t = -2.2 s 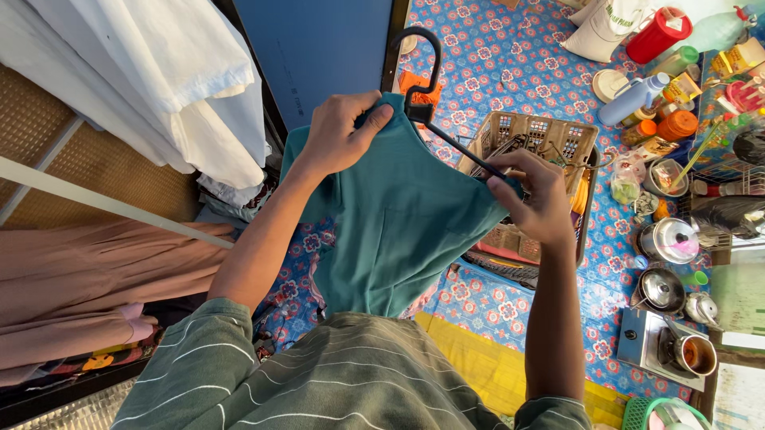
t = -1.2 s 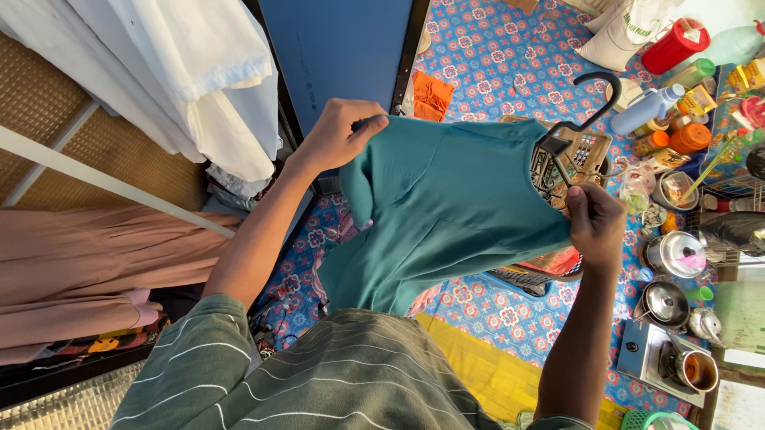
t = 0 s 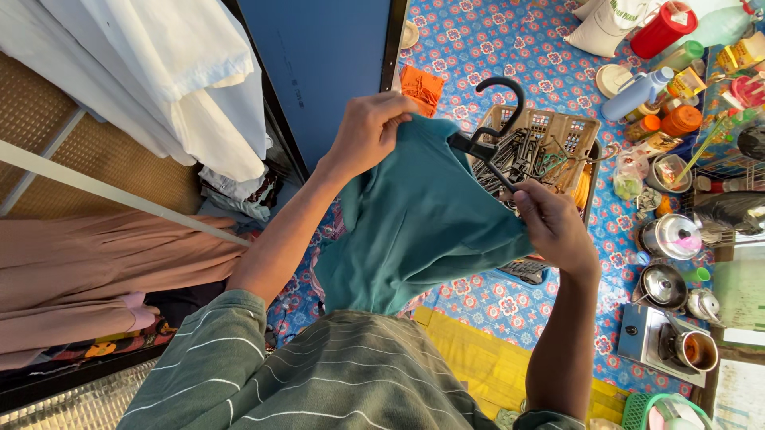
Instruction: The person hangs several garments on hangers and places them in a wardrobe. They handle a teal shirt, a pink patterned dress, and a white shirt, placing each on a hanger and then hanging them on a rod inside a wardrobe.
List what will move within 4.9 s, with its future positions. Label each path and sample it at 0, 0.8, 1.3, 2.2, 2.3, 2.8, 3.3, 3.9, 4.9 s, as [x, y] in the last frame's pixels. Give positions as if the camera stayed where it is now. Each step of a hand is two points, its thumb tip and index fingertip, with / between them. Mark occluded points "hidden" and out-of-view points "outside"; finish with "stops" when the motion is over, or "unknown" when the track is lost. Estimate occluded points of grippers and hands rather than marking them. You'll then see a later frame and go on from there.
teal shirt: [412, 217] [391, 232] [398, 226] [388, 221] [381, 220] [376, 228] [378, 208] [439, 154] [444, 185]
black plastic hanger: [475, 147] [497, 166] [498, 167] [556, 219] [596, 202] [501, 155] [507, 112] [624, 131] [567, 98]
left hand: [403, 113]/[413, 110] [392, 154]/[386, 136] [380, 124]/[385, 121] [361, 108]/[361, 119] [360, 114]/[360, 121] [382, 124]/[376, 139] [370, 114]/[352, 87] unknown
right hand: [518, 195]/[511, 200] [509, 199]/[506, 208] [510, 197]/[511, 208] [540, 211]/[524, 218] [576, 216]/[551, 215] [471, 173]/[488, 178] [478, 150]/[492, 145] [650, 62]/[681, 47] [571, 143]/[573, 135]

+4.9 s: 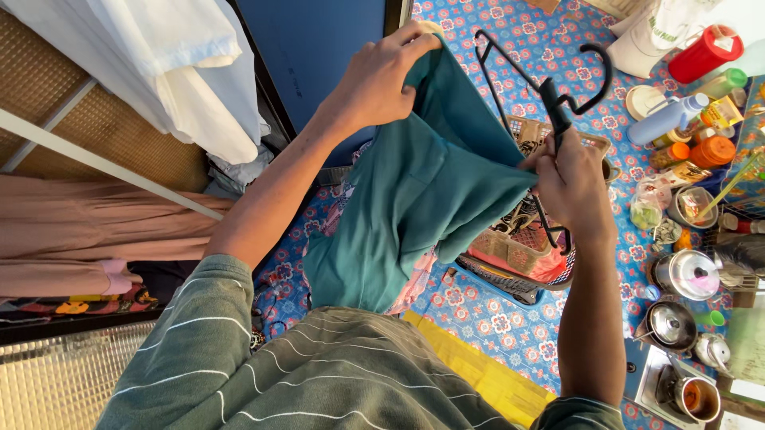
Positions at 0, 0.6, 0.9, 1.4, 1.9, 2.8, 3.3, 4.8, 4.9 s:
teal shirt: [412, 185] [409, 193] [361, 213] [338, 211] [332, 213] [335, 189] [335, 179] [351, 183] [349, 183]
black plastic hanger: [547, 113] [573, 121] [571, 179] [415, 136] [397, 139] [365, 98] [362, 64] [379, 68] [380, 72]
left hand: [400, 85]/[433, 43] [394, 104]/[421, 64] [364, 101]/[394, 61] [373, 122]/[400, 83] [374, 148]/[388, 121] [334, 70]/[328, 67] [314, 46]/[309, 46] [332, 58]/[321, 62] [332, 60]/[321, 63]
right hand: [547, 160]/[549, 152] [571, 142]/[558, 155] [575, 191]/[564, 231] [411, 152]/[415, 171] [395, 147]/[407, 162] [383, 189]/[391, 183] [475, 154]/[470, 154] [513, 152]/[500, 111] [508, 167]/[496, 99]

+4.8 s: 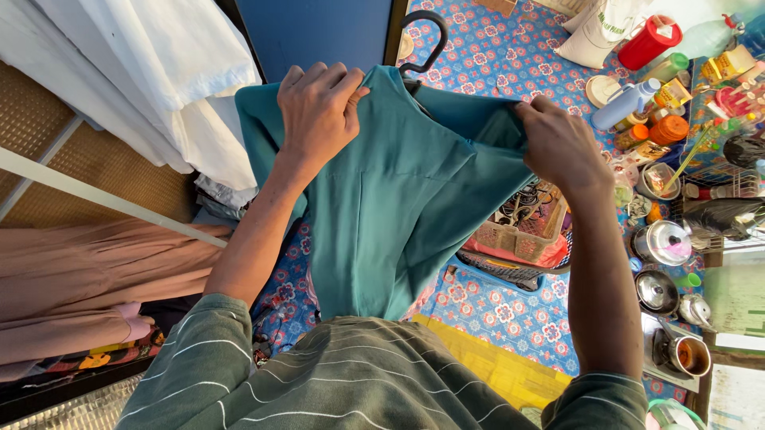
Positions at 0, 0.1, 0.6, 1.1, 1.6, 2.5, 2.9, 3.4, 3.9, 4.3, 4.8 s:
teal shirt: [388, 197] [388, 198] [391, 203] [390, 218] [389, 227] [394, 209] [394, 197] [398, 203] [394, 206] [395, 205] [399, 220]
black plastic hanger: [411, 86] [413, 90] [426, 95] [439, 121] [458, 124] [427, 88] [454, 76] [450, 76] [439, 74] [432, 80] [433, 97]
left hand: [365, 82]/[356, 87] [366, 83]/[356, 88] [378, 89]/[368, 94] [394, 126]/[391, 115] [412, 140]/[409, 129] [389, 97]/[391, 83] [392, 90]/[386, 73] [366, 84]/[365, 82] [411, 81]/[403, 71] [406, 87]/[398, 81] [407, 104]/[400, 100]
right hand: [535, 147]/[518, 111] [532, 162]/[513, 100] [518, 174]/[515, 88] [521, 183]/[519, 99] [505, 179]/[513, 90] [469, 123]/[478, 120] [483, 102]/[487, 102] [490, 102]/[493, 106] [477, 103]/[478, 98] [484, 109]/[483, 99] [484, 132]/[490, 125]

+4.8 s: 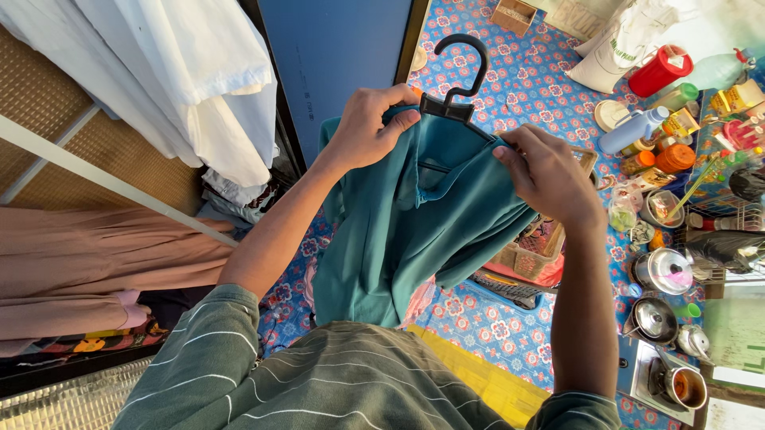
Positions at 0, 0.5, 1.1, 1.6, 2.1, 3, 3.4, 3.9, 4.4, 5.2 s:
teal shirt: [404, 227] [402, 223] [407, 226] [404, 226] [408, 222] [390, 222] [395, 218] [412, 215] [441, 228] [393, 261]
black plastic hanger: [447, 110] [472, 112] [460, 119] [454, 122] [460, 117] [470, 126] [481, 125] [505, 126] [502, 99] [425, 281]
left hand: [421, 114]/[414, 110] [409, 117]/[401, 106] [398, 120]/[391, 117] [380, 119]/[384, 110] [366, 127]/[370, 119] outside outside outside [426, 129]/[423, 97] [415, 172]/[410, 168]
right hand: [495, 147]/[501, 142] [509, 142]/[514, 139] [485, 143]/[487, 134] [473, 136]/[485, 139] [479, 131]/[487, 135] [488, 143]/[501, 158] [499, 144]/[507, 158] [521, 143]/[529, 156] [523, 112]/[520, 120] [432, 256]/[435, 248]

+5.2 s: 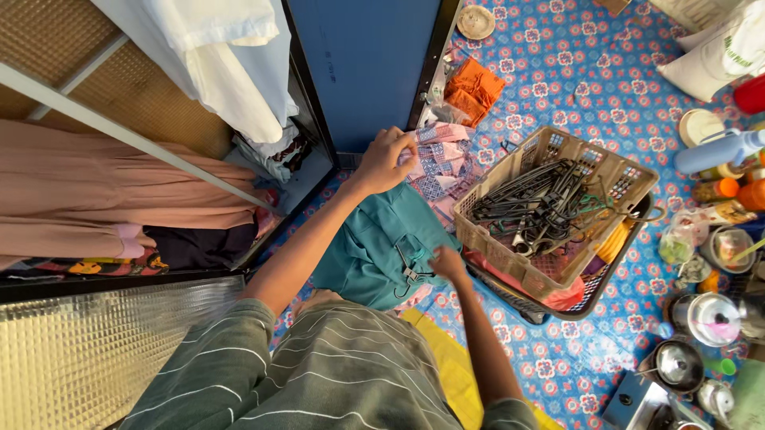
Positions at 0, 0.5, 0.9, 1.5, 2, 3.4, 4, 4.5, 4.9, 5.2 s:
teal shirt: [382, 245] [369, 247] [364, 237] [355, 234] [367, 202] [96, 203] outside outside outside outside
black plastic hanger: [409, 274] [406, 260] [409, 241] [432, 213] [445, 86] outside outside hidden hidden hidden
left hand: [415, 160]/[411, 155] [393, 180]/[393, 172] [365, 189]/[365, 184] [391, 189]/[396, 182] [374, 83]/[373, 77] outside outside outside outside outside
right hand: [423, 251]/[429, 243] [389, 263]/[417, 251] [402, 241]/[406, 239] [446, 215]/[433, 216] [511, 169]/[519, 154] [148, 78]/[168, 82] outside outside outside outside

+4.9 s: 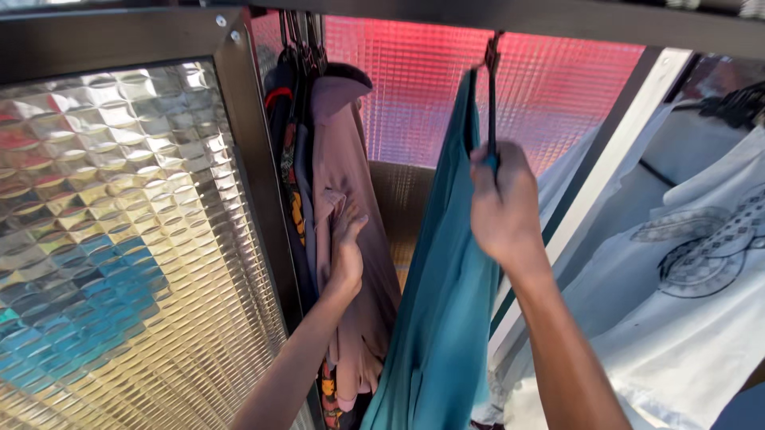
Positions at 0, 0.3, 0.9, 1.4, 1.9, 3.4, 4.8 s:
teal shirt: [442, 287] [430, 242] [373, 261] [386, 243] [385, 240] [376, 240] [375, 263]
black plastic hanger: [491, 66] [455, 49] [334, 66] [339, 104] [339, 104] [339, 104] hidden
left hand: [360, 219]/[354, 199] [352, 211]/[343, 193] [364, 223]/[351, 199] [376, 260]/[355, 250] [360, 273]/[354, 274] [363, 347]/[347, 302] [394, 350]/[364, 313]
right hand: [484, 165]/[479, 159] [459, 121]/[456, 123] [341, 128]/[348, 124] [416, 352]/[424, 365] [420, 296]/[404, 289] [420, 242]/[436, 218] [398, 404]/[400, 416]

